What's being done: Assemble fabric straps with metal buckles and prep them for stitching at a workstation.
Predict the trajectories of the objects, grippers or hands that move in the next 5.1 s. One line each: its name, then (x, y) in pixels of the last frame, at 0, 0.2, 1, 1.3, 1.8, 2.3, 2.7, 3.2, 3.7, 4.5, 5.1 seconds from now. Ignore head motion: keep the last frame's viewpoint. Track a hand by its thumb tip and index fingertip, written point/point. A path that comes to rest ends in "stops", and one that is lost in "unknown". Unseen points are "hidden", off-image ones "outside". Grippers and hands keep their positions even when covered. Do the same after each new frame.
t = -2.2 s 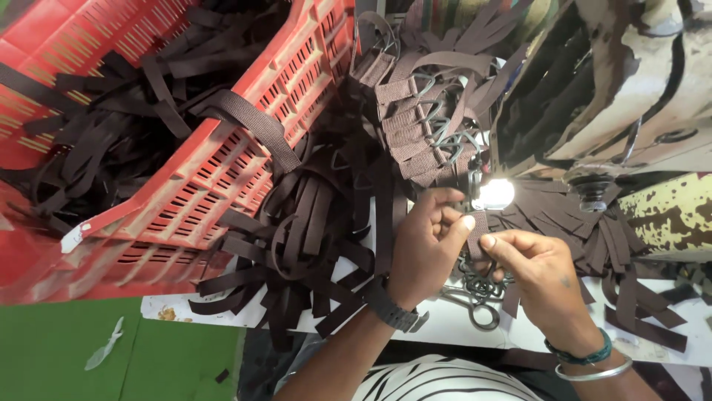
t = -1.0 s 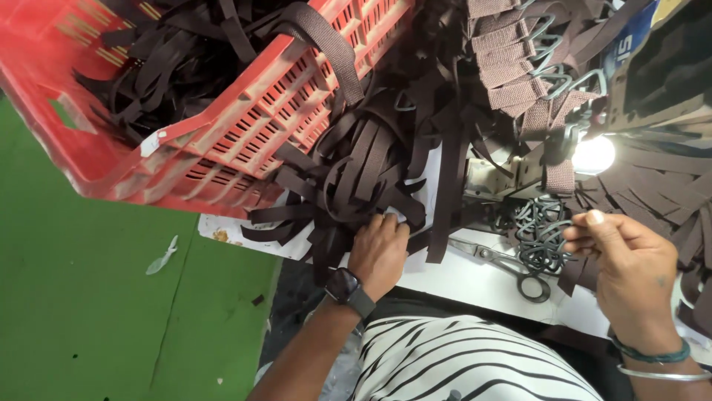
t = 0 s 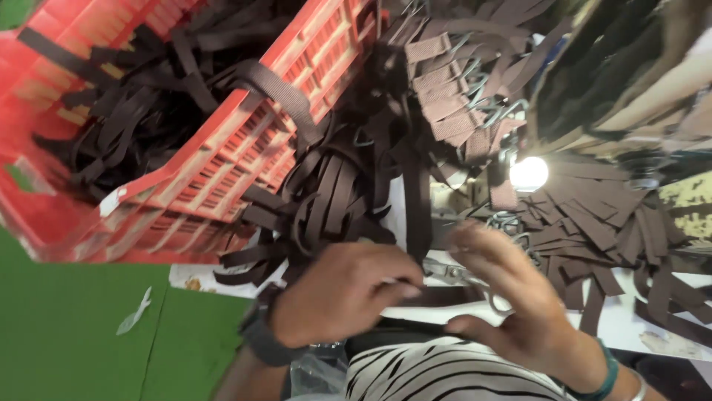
short brown strap loop with metal buckle: (503, 196) (503, 196) (502, 196) (499, 194) (499, 194) (499, 197) (496, 196) (495, 175) (497, 169) (493, 160) (484, 161)
long brown webbing strap: (443, 296) (474, 275) (567, 249) (564, 250) (551, 246) (538, 216) (539, 212) (538, 187) (541, 183) (545, 175) (553, 163)
left hand: (407, 289)/(414, 279) (442, 271)/(447, 262) (501, 204)/(499, 208) (497, 201)/(496, 210) (495, 201)/(495, 210) (496, 195)/(496, 182) (484, 188)/(485, 178) (484, 162)/(488, 146) (489, 154)/(490, 140) (482, 169)/(499, 146) (484, 173)/(484, 137)
right hand: (450, 318)/(452, 257) (483, 296)/(476, 268) (556, 199)/(548, 187) (544, 202)/(535, 189) (527, 195)/(519, 183) (540, 198)/(542, 182) (493, 222)/(480, 240) (494, 195)/(482, 214) (494, 184)/(481, 206) (513, 192)/(517, 190) (530, 168)/(532, 180)

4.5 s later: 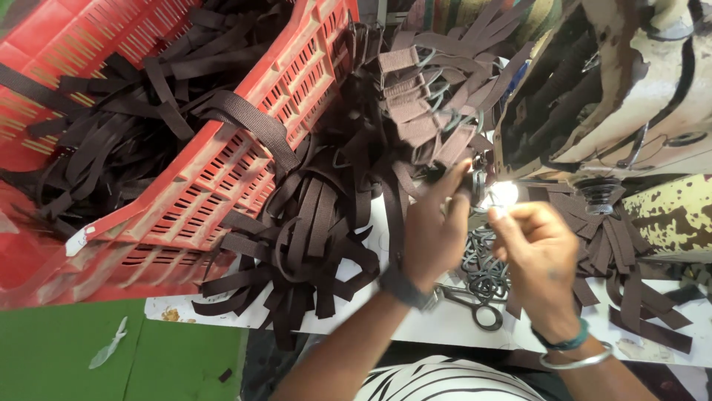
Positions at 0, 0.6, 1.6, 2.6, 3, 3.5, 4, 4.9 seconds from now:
short brown strap loop with metal buckle: (473, 185) (464, 186) (453, 193) hidden hidden hidden hidden hidden
long brown webbing strap: (523, 198) (530, 186) (478, 216) hidden hidden hidden hidden hidden
triangular metal buckle: hidden hidden hidden hidden hidden hidden (500, 258) (518, 241)
left hand: (462, 195)/(478, 171) (465, 197)/(463, 163) (484, 262)/(469, 210) (497, 282)/(513, 278) (499, 274)/(511, 271) (507, 279)/(515, 275) (475, 257)/(487, 254) (460, 262)/(474, 241)
right hand: (494, 216)/(497, 214) (508, 191)/(511, 202) (483, 235)/(472, 235) (570, 230)/(574, 220) (556, 238)/(563, 217) (592, 233)/(596, 229) (508, 266)/(507, 254) (540, 248)/(533, 235)

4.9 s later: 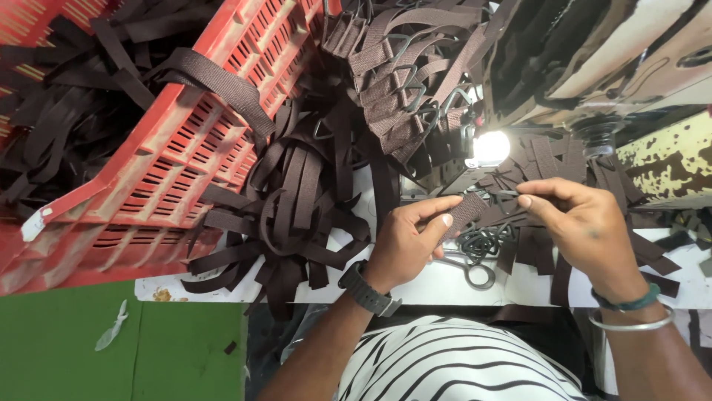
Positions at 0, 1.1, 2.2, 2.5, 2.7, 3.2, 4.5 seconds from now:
short brown webbing strip: (465, 214) (477, 219) (476, 205) (474, 190) (469, 177) (476, 176) (468, 173)
triangular metal buckle: (506, 199) (486, 219) (476, 229) (476, 222) (471, 206) (479, 196) (471, 194)
left hand: (445, 224)/(460, 203) (458, 221)/(456, 197) (468, 205)/(473, 189) (463, 182)/(458, 160) (457, 173)/(449, 151) (441, 171)/(440, 149) (283, 206)/(286, 203)
right hand: (528, 204)/(521, 192) (513, 228)/(505, 216) (486, 216)/(484, 216) (483, 206)/(474, 215) (476, 194)/(469, 207) (497, 185)/(481, 185) (495, 232)/(489, 225)

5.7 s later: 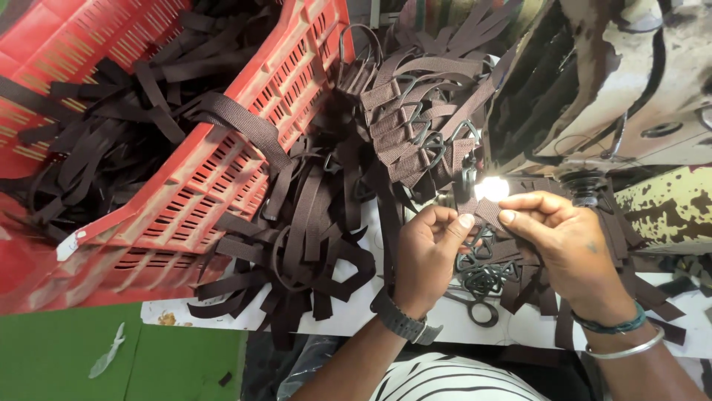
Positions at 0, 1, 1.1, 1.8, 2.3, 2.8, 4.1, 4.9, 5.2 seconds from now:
short brown webbing strip: (467, 209) (468, 210) (468, 210) (464, 210) (465, 190) (466, 188) (448, 178) (443, 188) hidden
triangular metal buckle: (472, 232) hidden hidden (466, 227) (468, 203) (467, 202) hidden hidden hidden
long brown webbing strap: (514, 231) (507, 236) (506, 237) (505, 226) (501, 197) (503, 196) (517, 180) (471, 204) hidden
left hand: (468, 223)/(468, 224) (465, 215)/(461, 223) (465, 214)/(450, 207) (453, 205)/(452, 191) (453, 172)/(455, 161) (453, 172)/(455, 163) (449, 186)/(429, 150) (474, 239)/(464, 198) (485, 232)/(465, 188)
right hand: (511, 219)/(505, 206) (493, 212)/(486, 200) (490, 212)/(485, 200) (464, 235)/(451, 245) (464, 203)/(454, 218) (465, 202)/(455, 218) (495, 187)/(496, 193) (474, 212)/(465, 222) (515, 198)/(507, 212)

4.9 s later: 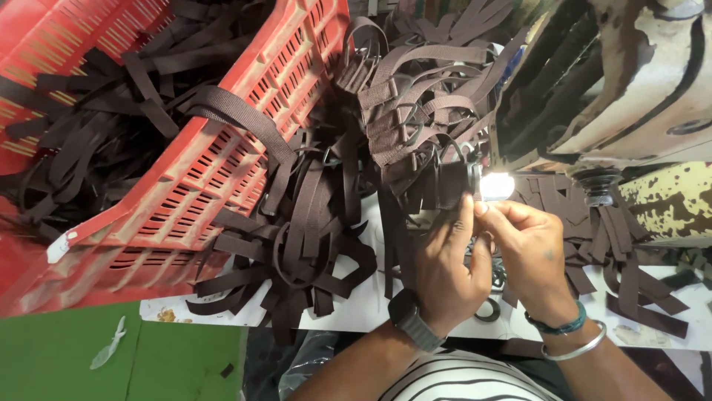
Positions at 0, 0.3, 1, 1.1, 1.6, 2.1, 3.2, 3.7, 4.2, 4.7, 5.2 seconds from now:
short brown webbing strip: hidden hidden (496, 242) (483, 266) (465, 244) (474, 264) (476, 247) (478, 248) (477, 243) (477, 218) (472, 196)
triangular metal buckle: hidden hidden hidden hidden (494, 230) (497, 255) (471, 247) (479, 274) (478, 270) (478, 244) (473, 219)
left hand: (482, 238)/(472, 195) (493, 230)/(473, 185) (495, 258)/(499, 239) (475, 250)/(487, 240) (447, 259)/(456, 242) (453, 269)/(476, 253) (452, 245)/(444, 220) (468, 237)/(465, 205) (472, 235)/(471, 213) (467, 211)/(459, 189) (461, 185)/(459, 173)
right hand: (481, 210)/(472, 219) (523, 195)/(515, 209) (510, 257)/(502, 240) (506, 249)/(499, 241) (508, 238)/(498, 232) (505, 247)/(487, 239) (510, 264)/(500, 249) (491, 259)/(487, 257) (488, 250)/(484, 248) (482, 232)/(474, 244) (474, 206)/(471, 224)

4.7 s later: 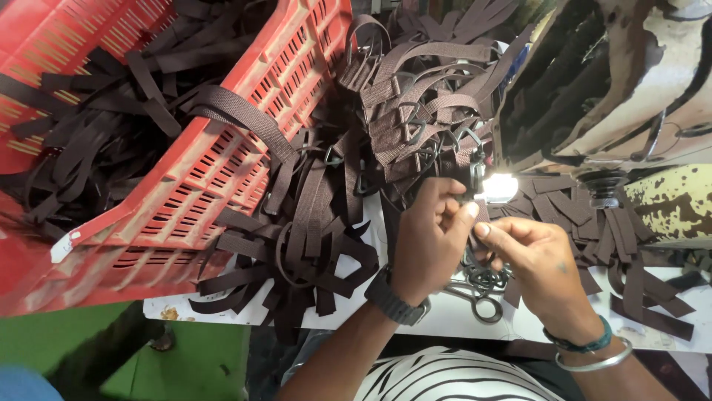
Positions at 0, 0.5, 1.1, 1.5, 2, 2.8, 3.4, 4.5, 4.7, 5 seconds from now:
short brown webbing strip: (479, 218) (474, 197) (476, 212) stops
triangular metal buckle: (481, 245) (475, 220) (477, 234) stops
long brown webbing strap: hidden hidden hidden hidden hidden (295, 190) (448, 246) (528, 251) stops
left hand: (470, 212)/(461, 190) (464, 185)/(461, 173) (427, 200)/(427, 184) (318, 222)/(300, 203) (316, 213)/(300, 198) (293, 208)/(277, 197) (437, 314)/(437, 308) (468, 216)/(468, 224) stops
right hand: (484, 233)/(476, 246) (476, 207)/(473, 225) (503, 223)/(490, 219) (525, 238)/(513, 242) (511, 248)/(499, 255) (504, 256)/(493, 261) (488, 274)/(463, 241) (510, 218)/(503, 203) (502, 214)/(495, 201) (498, 212)/(490, 197)

